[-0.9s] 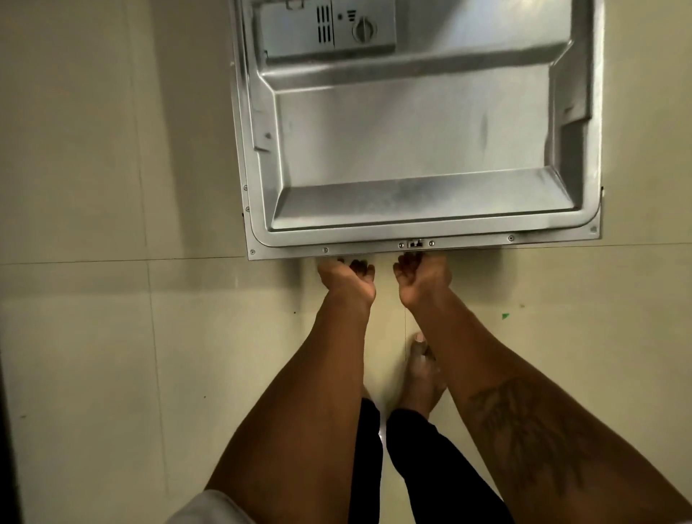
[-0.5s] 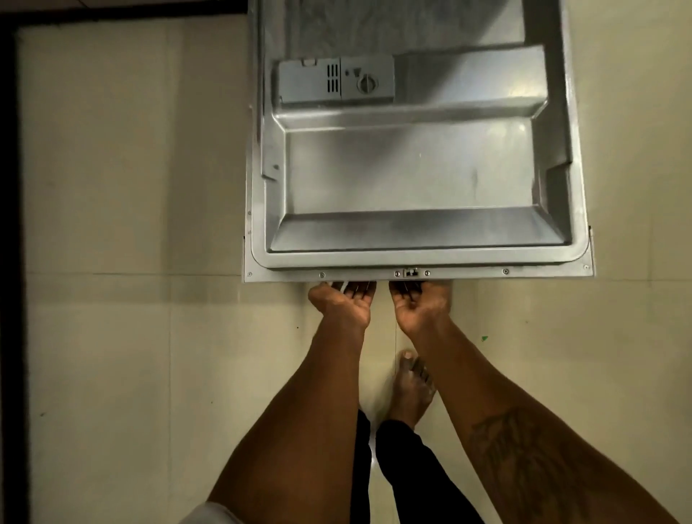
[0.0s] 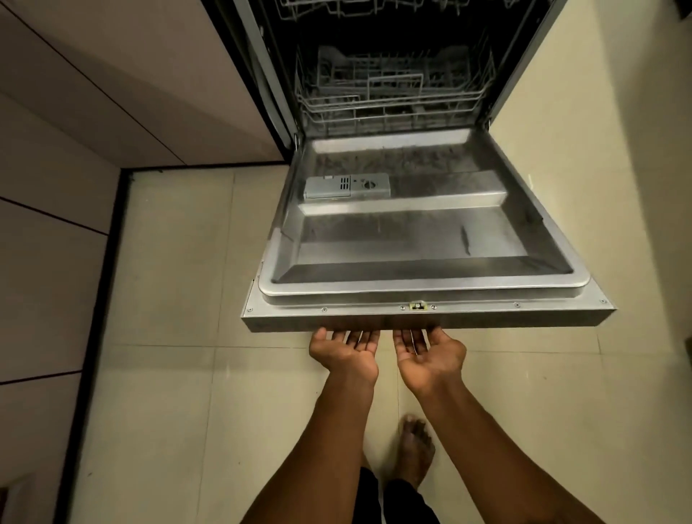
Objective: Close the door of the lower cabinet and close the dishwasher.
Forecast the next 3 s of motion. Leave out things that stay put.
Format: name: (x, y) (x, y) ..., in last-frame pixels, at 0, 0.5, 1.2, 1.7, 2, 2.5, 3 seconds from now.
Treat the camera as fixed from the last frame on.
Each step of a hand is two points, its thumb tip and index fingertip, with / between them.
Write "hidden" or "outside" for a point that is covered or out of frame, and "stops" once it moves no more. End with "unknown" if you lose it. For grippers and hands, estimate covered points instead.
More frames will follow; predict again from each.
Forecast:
stainless steel dishwasher door: (411, 225) (427, 184) outside outside outside outside outside
left hand: (329, 329)/(350, 321) (315, 249)/(350, 241) (327, 11)/(368, 13) outside outside unknown
right hand: (432, 330)/(419, 317) (456, 237)/(433, 228) outside outside outside unknown

